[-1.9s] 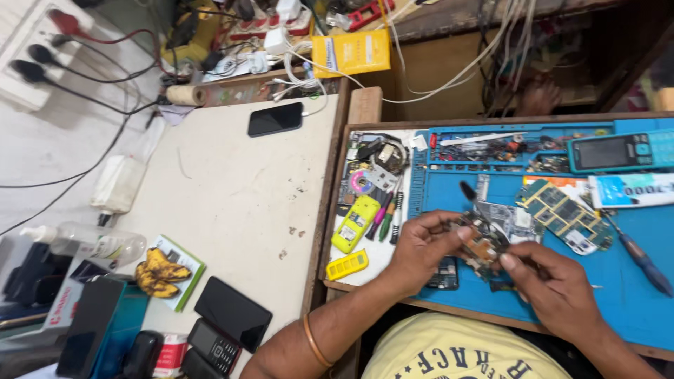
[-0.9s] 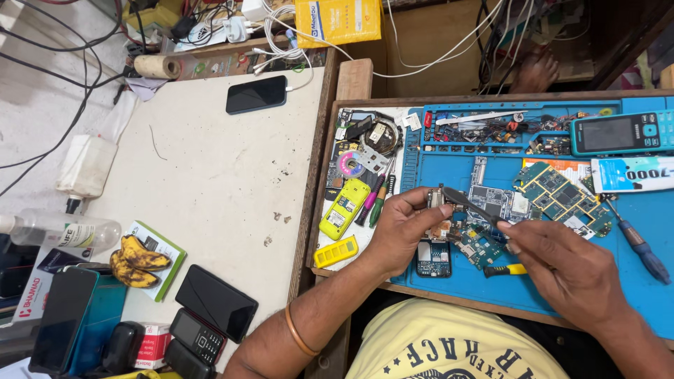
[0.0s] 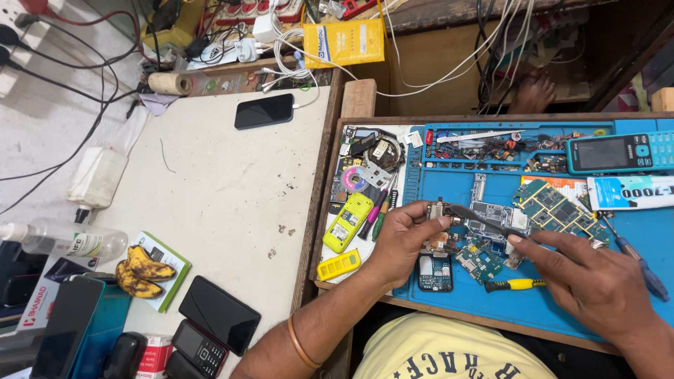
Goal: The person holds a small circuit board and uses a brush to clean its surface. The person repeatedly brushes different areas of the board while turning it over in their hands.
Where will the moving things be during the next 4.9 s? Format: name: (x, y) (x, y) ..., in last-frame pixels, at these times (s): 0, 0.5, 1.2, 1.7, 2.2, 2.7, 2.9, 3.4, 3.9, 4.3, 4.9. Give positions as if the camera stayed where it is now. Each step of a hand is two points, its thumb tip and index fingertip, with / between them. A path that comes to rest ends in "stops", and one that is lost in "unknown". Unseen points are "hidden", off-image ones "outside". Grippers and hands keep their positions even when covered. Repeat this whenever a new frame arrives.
small circuit board with copper shield: (443, 227) (451, 232) (456, 234) (452, 229) (466, 177) (463, 193) (451, 200) (451, 208) (452, 205) (452, 209) (456, 210)
dark grey toothbrush: (507, 233) (497, 239) (514, 223) (515, 217) (539, 202) (540, 206) (528, 213) (516, 223) (528, 217) (509, 227) (506, 224)
left hand: (445, 220)/(452, 214) (457, 226)/(463, 220) (458, 234)/(463, 228) (459, 227)/(463, 221) (469, 170)/(472, 162) (463, 187)/(466, 178) (453, 196)/(457, 189) (454, 203)/(459, 193) (453, 202)/(459, 193) (456, 206)/(460, 197) (458, 205)/(463, 202)
right hand: (546, 271)/(517, 241) (528, 275)/(504, 247) (528, 256)/(522, 229) (530, 251)/(525, 222) (554, 237)/(553, 210) (553, 238)/(554, 208) (539, 242)/(541, 218) (532, 252)/(532, 221) (537, 243)/(544, 220) (528, 258)/(525, 227) (522, 261)/(516, 226)

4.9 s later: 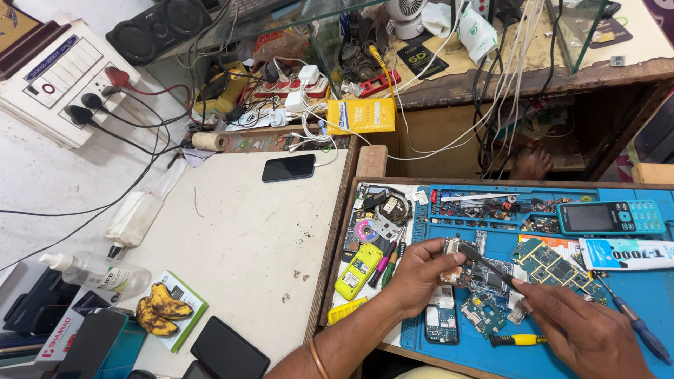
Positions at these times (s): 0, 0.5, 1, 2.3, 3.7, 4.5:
small circuit board with copper shield: (459, 262) (455, 259) (465, 263) (474, 267) (451, 254) (456, 262)
dark grey toothbrush: (509, 279) (517, 273) (515, 281) (518, 275) (526, 273) (507, 277)
left hand: (460, 257)/(466, 255) (461, 256)/(467, 253) (469, 263)/(476, 260) (480, 271)/(484, 252) (458, 252)/(458, 244) (465, 260)/(470, 255)
right hand: (526, 317)/(517, 281) (542, 312)/(532, 278) (536, 317)/(526, 286) (542, 314)/(528, 279) (545, 304)/(539, 274) (531, 320)/(518, 283)

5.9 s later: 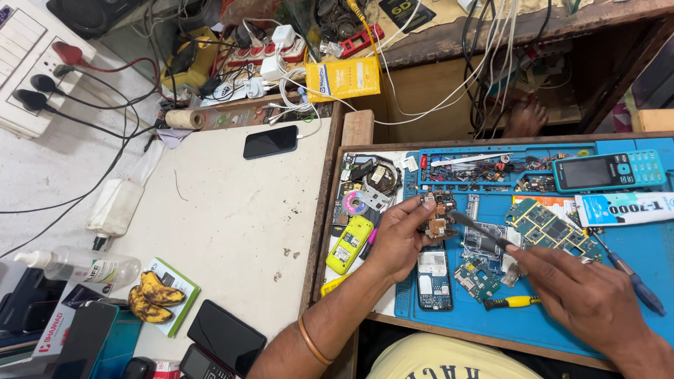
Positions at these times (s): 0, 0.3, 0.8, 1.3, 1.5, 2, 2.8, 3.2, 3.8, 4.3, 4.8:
small circuit board with copper shield: (439, 215) (439, 214) (470, 230) (471, 237) (462, 228) (460, 221) (432, 206) (437, 207) (444, 218) (452, 233) (452, 233)
dark grey toothbrush: (503, 243) (518, 230) (509, 236) (533, 218) (539, 231) (533, 237) (520, 233) (524, 229) (517, 238) (504, 242) (508, 243)
left hand: (430, 203)/(443, 206) (428, 201)/(440, 204) (457, 219)/(467, 220) (452, 248)/(467, 244) (448, 241)/(459, 239) (445, 236)/(453, 233) (431, 202)/(428, 192) (439, 210)/(442, 202) (450, 221)/(453, 216) (457, 232)/(463, 230) (459, 228)/(465, 230)
right hand: (525, 280)/(515, 251) (541, 268)/(526, 234) (509, 272)/(505, 251) (544, 255)/(554, 209) (551, 263)/(552, 227) (548, 266)/(543, 233) (540, 264)/(535, 234) (538, 260)/(542, 233) (527, 269)/(528, 239) (526, 277)/(515, 242) (534, 274)/(520, 243)

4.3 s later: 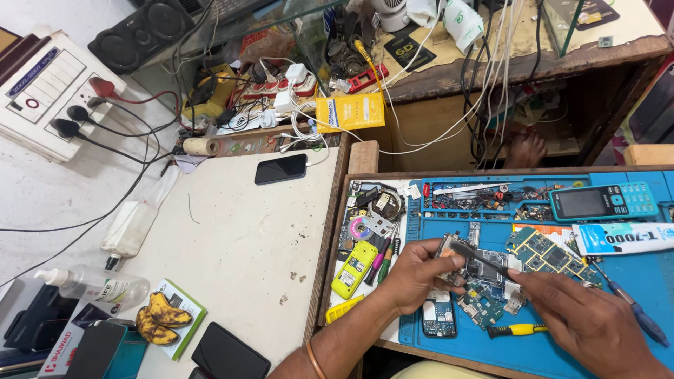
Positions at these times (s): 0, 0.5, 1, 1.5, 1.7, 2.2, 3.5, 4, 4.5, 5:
small circuit board with copper shield: (454, 261) (454, 262) (446, 247) (446, 254) (446, 254) (456, 268) (449, 260) (448, 240) (455, 254) (454, 257)
dark grey toothbrush: (505, 272) (509, 273) (524, 264) (511, 269) (515, 264) (516, 263) (532, 250) (532, 254) (516, 259) (502, 265)
left hand: (459, 260)/(464, 259) (460, 256)/(467, 259) (448, 244)/(455, 245) (454, 251)/(460, 251) (452, 250)/(458, 247) (466, 263)/(471, 243) (452, 250)/(461, 242) (442, 238)/(448, 251) (453, 247)/(463, 238) (452, 247)/(461, 245)
right hand: (528, 307)/(516, 272) (536, 304)/(521, 272) (542, 296)/(539, 265) (538, 301)/(522, 269) (539, 297)/(528, 264) (543, 299)/(527, 266) (551, 289)/(543, 258) (550, 289)/(542, 256) (534, 296)/(527, 262) (519, 304)/(509, 266)

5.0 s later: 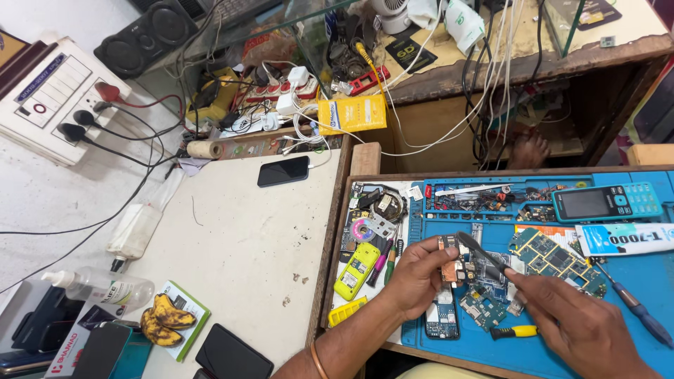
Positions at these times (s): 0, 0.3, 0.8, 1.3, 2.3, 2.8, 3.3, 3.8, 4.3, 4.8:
small circuit board with copper shield: (455, 260) (448, 257) (450, 258) (454, 264) (448, 248) (496, 278) (502, 275) (497, 278) (494, 282) (503, 276)
dark grey toothbrush: (503, 268) (503, 268) (503, 269) (504, 270) (526, 263) (513, 263) (510, 264) (512, 263) (508, 267) (517, 256)
left hand: (453, 250)/(462, 248) (446, 247)/(455, 246) (446, 247)/(455, 246) (453, 255)/(462, 253) (444, 242)/(448, 237) (483, 295)/(501, 290) (497, 312)/(509, 299) (386, 362)/(348, 342) (350, 202)/(333, 180) (382, 223)/(376, 199)
right hand: (521, 308)/(511, 269) (522, 307)/(512, 270) (522, 308)/(512, 270) (521, 309)/(513, 270) (539, 299)/(526, 273) (530, 304)/(513, 293) (519, 305)/(515, 299) (521, 297)/(517, 295) (519, 303)/(515, 299) (535, 300)/(526, 299)

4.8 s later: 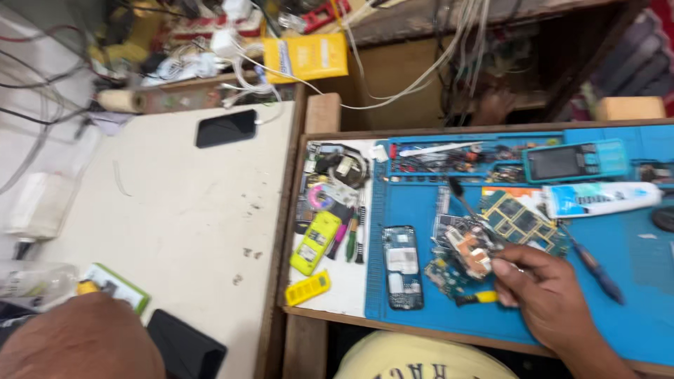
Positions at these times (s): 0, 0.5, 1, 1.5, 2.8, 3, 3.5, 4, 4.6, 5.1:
small circuit board with copper shield: (470, 248) (471, 246) (450, 257) (423, 254) (412, 240) (410, 236) (408, 234) (408, 232) (408, 232) (414, 239)
dark grey toothbrush: (484, 227) (485, 230) (456, 232) (483, 234) (478, 244) (477, 242) (477, 244) (476, 246) (476, 248) (466, 252)
left hand: (347, 196)/(340, 169) (401, 214)/(380, 168) (446, 254)/(439, 236) (429, 245)/(432, 234) (412, 232)/(412, 202) (406, 223)/(413, 205) (402, 221)/(412, 207) (407, 222)/(418, 220) (404, 222)/(418, 218) (412, 230)/(426, 228)
right hand: (500, 271)/(490, 270) (495, 266)/(484, 262) (475, 272)/(468, 267) (486, 276)/(472, 262) (490, 269)/(488, 241) (491, 268)/(490, 241) (490, 270)/(489, 240) (490, 275)/(487, 243) (490, 274)/(490, 245) (486, 280)/(476, 251)

